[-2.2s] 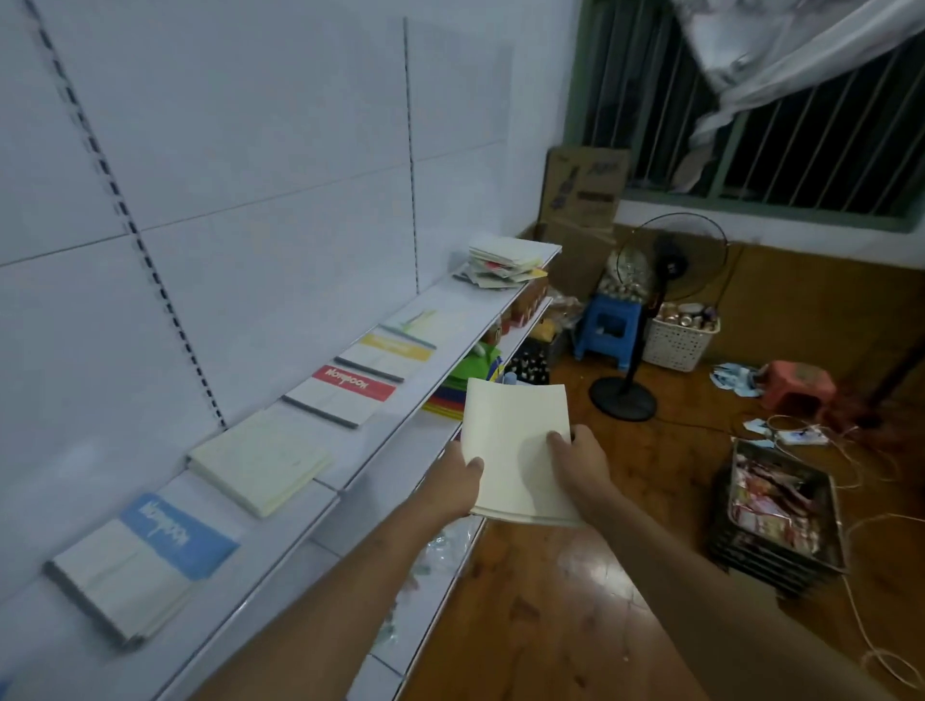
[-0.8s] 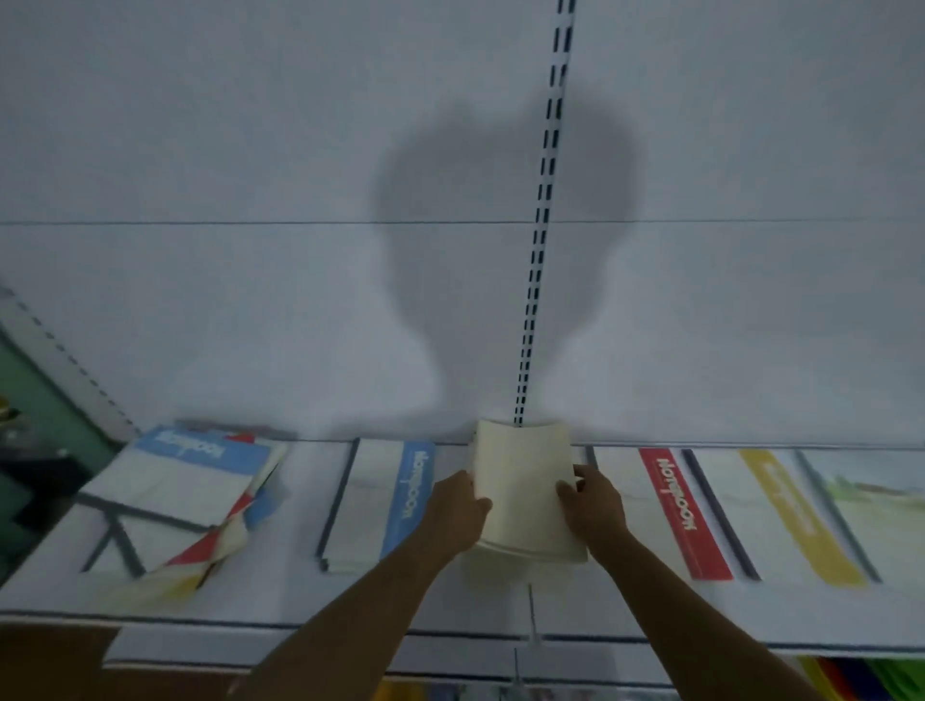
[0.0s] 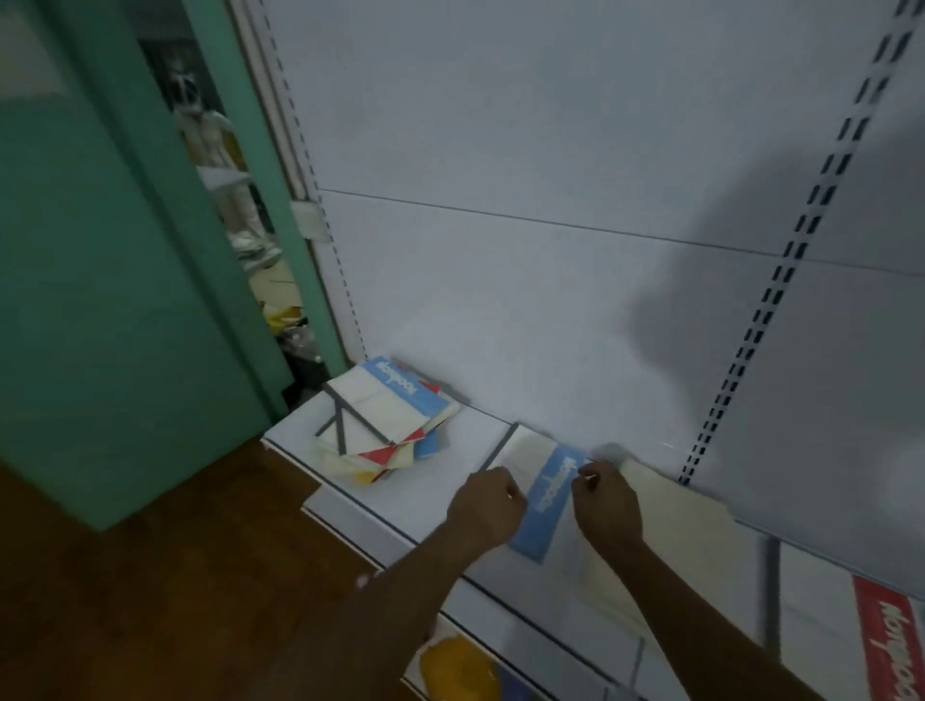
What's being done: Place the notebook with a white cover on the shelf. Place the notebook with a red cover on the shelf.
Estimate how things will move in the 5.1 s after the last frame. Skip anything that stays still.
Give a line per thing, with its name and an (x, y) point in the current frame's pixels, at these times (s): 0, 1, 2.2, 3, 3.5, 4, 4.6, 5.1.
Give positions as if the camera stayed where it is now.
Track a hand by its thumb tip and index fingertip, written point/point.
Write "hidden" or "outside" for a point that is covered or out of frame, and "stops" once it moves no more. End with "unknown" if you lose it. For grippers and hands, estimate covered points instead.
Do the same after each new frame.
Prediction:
white notebook with blue stripe: (387, 399) (387, 399) (375, 401) (416, 403) (520, 464) (520, 484) stops
white notebook with red stripe: (373, 445) (373, 445) (373, 445) (373, 445) (373, 445) (373, 445) (369, 409) (377, 419)
left hand: (519, 487)/(510, 492) (124, 501)/(127, 510) (346, 388)/(343, 395) (378, 393)/(391, 375) (476, 450)/(480, 438) (483, 469)/(484, 452) (355, 376)/(340, 370) (352, 412)/(348, 398)
right hand: (579, 480)/(575, 484) (161, 454)/(165, 461) (392, 375)/(411, 374) (440, 389)/(450, 406) (551, 464)/(548, 468) (542, 478)/(572, 484) (391, 386)/(393, 400) (398, 397)/(423, 401)

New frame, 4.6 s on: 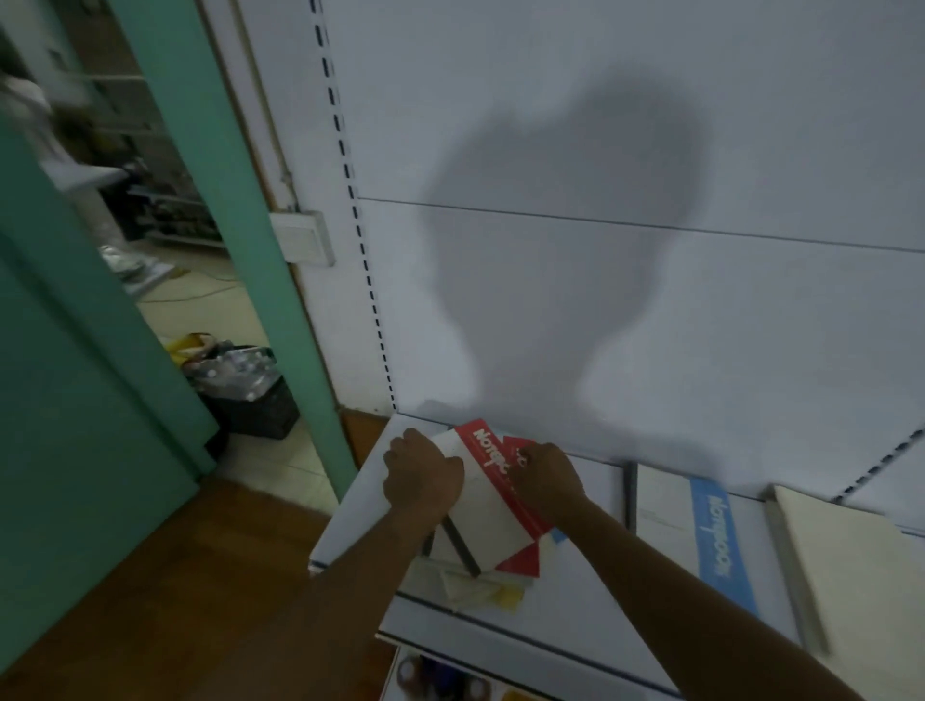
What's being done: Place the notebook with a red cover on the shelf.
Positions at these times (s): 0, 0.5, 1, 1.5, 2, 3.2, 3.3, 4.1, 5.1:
white notebook with red stripe: (484, 496) (495, 503) (517, 523) (567, 557) (829, 676) hidden hidden outside outside
left hand: (453, 454)/(420, 447) (464, 506)/(441, 484) (469, 507)/(458, 489) (518, 535)/(494, 510) (781, 648)/(773, 630) unknown
right hand: (508, 459)/(511, 476) (513, 470)/(539, 466) (533, 500)/(536, 512) (594, 539)/(589, 540) outside unknown

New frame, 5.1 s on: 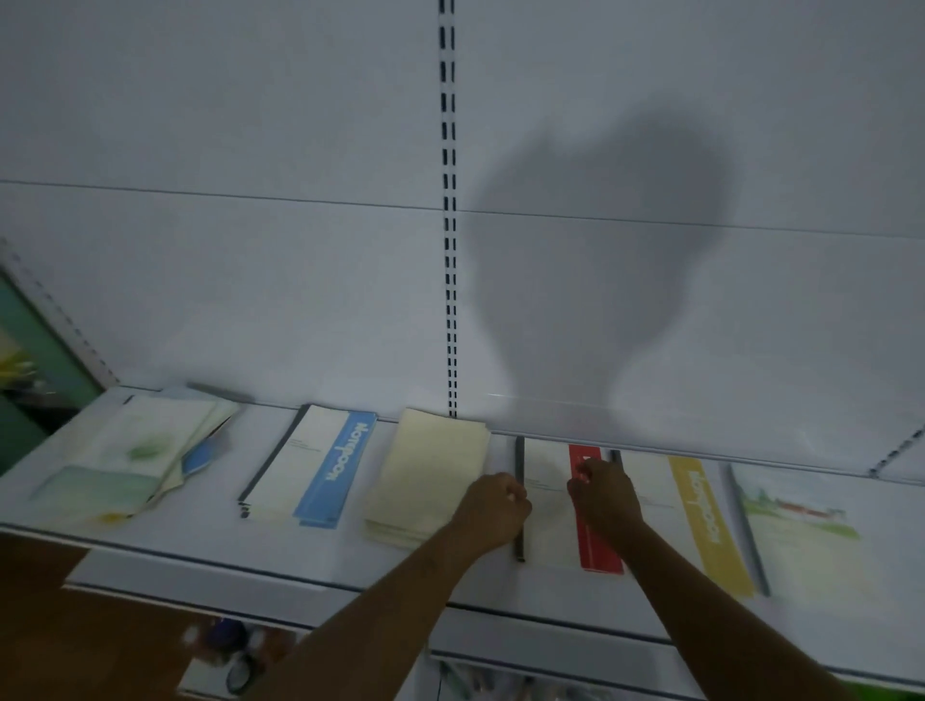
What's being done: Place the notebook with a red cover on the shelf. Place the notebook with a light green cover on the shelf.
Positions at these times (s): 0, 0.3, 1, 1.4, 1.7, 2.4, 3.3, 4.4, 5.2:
light green and white notebook: (127, 454) (127, 454) (127, 454) (127, 454) (127, 454) (127, 454) (137, 463) (184, 463) outside
left hand: (521, 496)/(520, 490) (438, 482)/(444, 480) outside outside outside (4, 446)/(13, 442) (86, 466)/(86, 453) (120, 443)/(109, 473) outside
right hand: (573, 479)/(577, 471) (487, 459)/(482, 449) outside outside outside (104, 405)/(109, 409) (134, 453)/(184, 447) (180, 456)/(224, 462) outside

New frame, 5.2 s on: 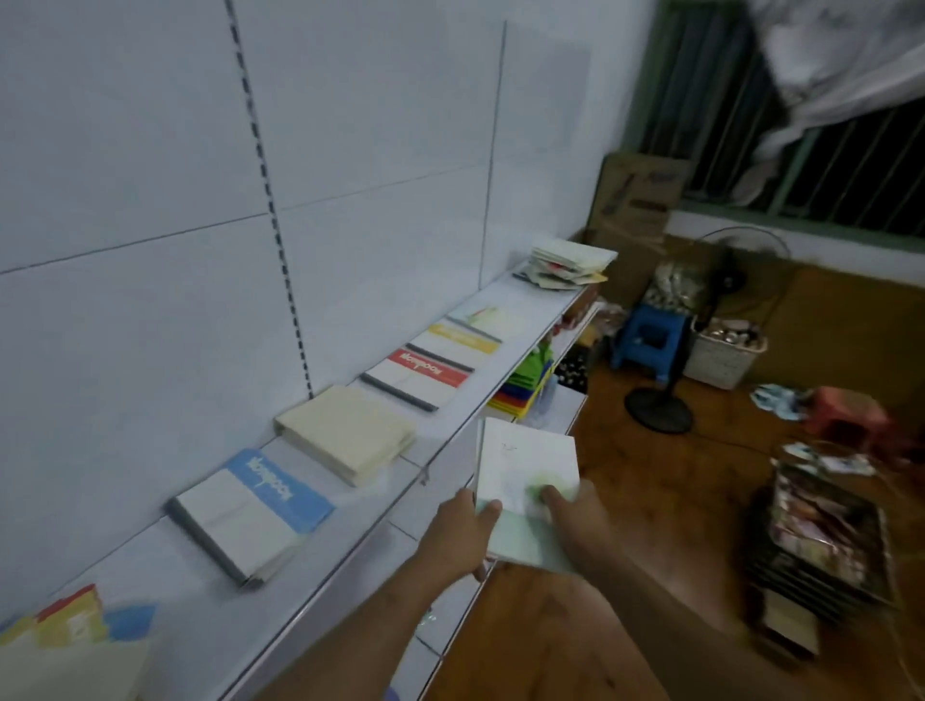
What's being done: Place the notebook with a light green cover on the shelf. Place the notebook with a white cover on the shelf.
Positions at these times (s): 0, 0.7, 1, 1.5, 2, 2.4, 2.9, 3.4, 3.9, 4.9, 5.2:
light green and white notebook: (528, 491) (647, 406) (648, 368) (661, 314) (609, 279) (532, 286) (496, 309) (494, 308) (493, 297) hidden hidden
left hand: (497, 498)/(483, 502) (620, 396)/(612, 417) (619, 356)/(612, 376) (631, 304)/(629, 321) (589, 280)/(583, 285) (519, 293)/(511, 299) (487, 318)/(477, 325) (491, 320)/(484, 327) (497, 306)/(486, 313) (625, 680)/(617, 697) outside
right hand: (542, 485)/(564, 482) (658, 404)/(670, 406) (661, 365)/(671, 367) (677, 312)/(683, 314) (616, 275)/(621, 275) (536, 283)/(538, 281) (499, 306)/(500, 303) (496, 306)/(496, 301) (490, 306)/(479, 298) (541, 641)/(535, 644) outside

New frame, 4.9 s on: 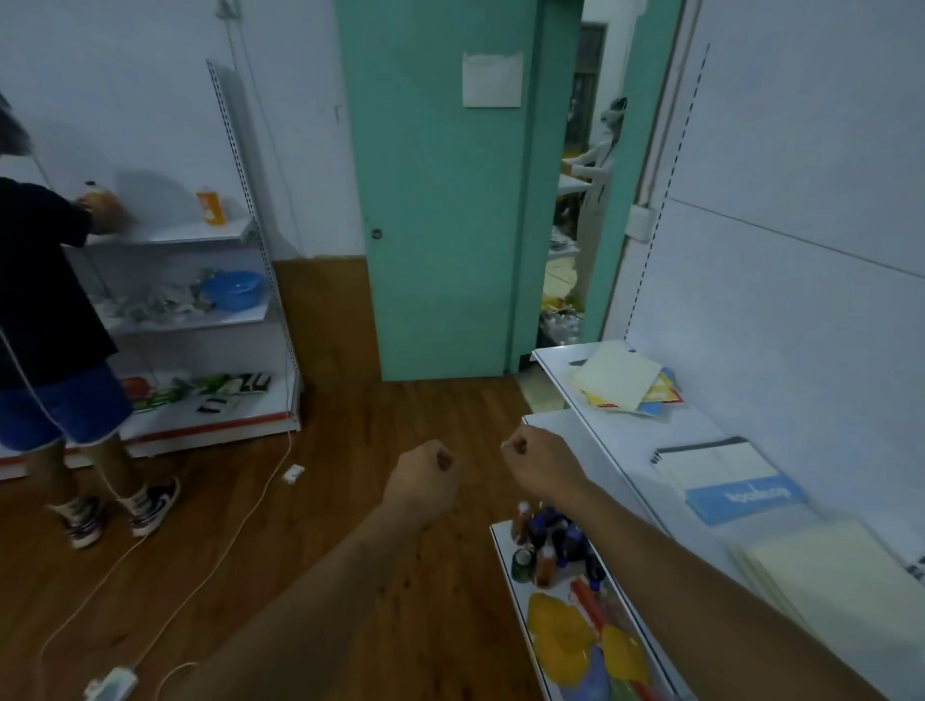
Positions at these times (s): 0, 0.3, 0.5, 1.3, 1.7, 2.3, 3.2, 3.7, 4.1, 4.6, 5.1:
plain cream-white notebook: (617, 374) (617, 374) (617, 374) (617, 374) (611, 377) (626, 381) (674, 667) outside outside (892, 591) (843, 581)
left hand: (458, 461)/(456, 460) (463, 397)/(462, 400) (466, 357)/(465, 361) (564, 335)/(556, 340) (579, 360)/(576, 364) (599, 354)/(603, 359) (646, 565)/(653, 581) outside (838, 687)/outside (831, 532)/(826, 532) (794, 541)/(777, 530)
right hand: (503, 440)/(505, 451) (494, 382)/(496, 389) (493, 349)/(495, 357) (597, 349)/(602, 358) (619, 381)/(639, 391) (641, 384)/(645, 403) outside outside outside (918, 610)/outside (878, 599)/(908, 626)

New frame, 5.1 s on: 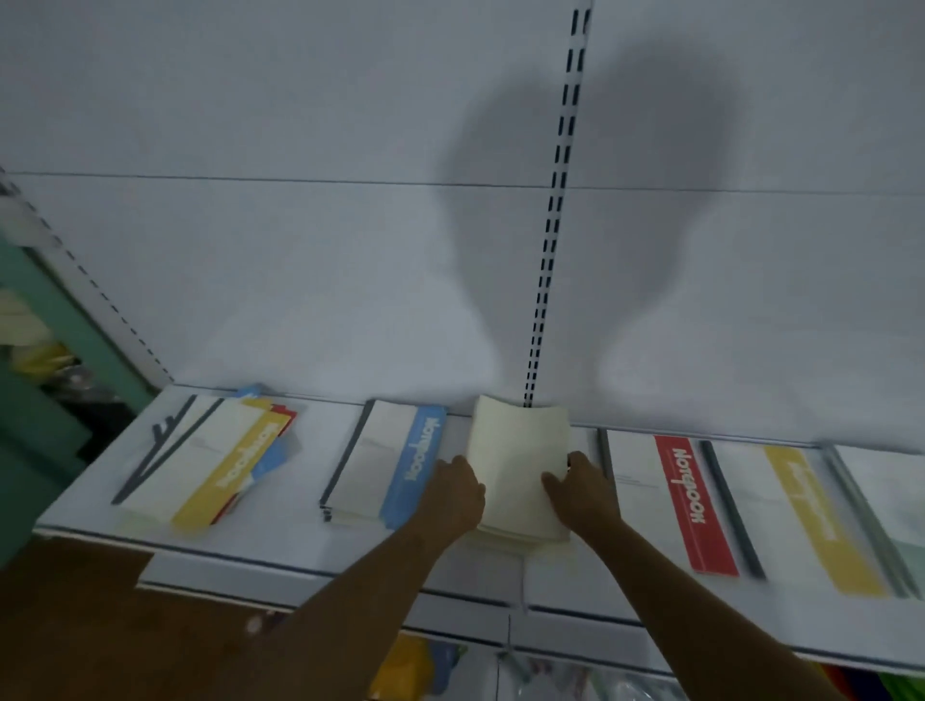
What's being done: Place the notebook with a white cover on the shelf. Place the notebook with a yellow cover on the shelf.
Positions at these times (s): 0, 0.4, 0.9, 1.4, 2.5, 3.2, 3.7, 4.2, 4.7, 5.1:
plain cream-white notebook: (519, 468) (521, 467) (522, 470) (485, 471) stops
white notebook with yellow stripe: (207, 461) (207, 461) (207, 461) (207, 461) (207, 461) (170, 461) (167, 438) (266, 461) outside outside
left hand: (480, 478)/(462, 475) (486, 487)/(460, 473) (482, 494)/(456, 474) outside/(5, 625) (67, 456)/(63, 463) (148, 471)/(157, 453) (132, 429)/(148, 428) (226, 448)/(243, 433) outside outside
right hand: (546, 469)/(563, 463) (547, 471)/(550, 456) (548, 464)/(544, 467) (80, 537)/(103, 552) (109, 425)/(127, 436) (206, 458)/(242, 445) (219, 436)/(241, 450) (315, 474)/(327, 480) outside unknown

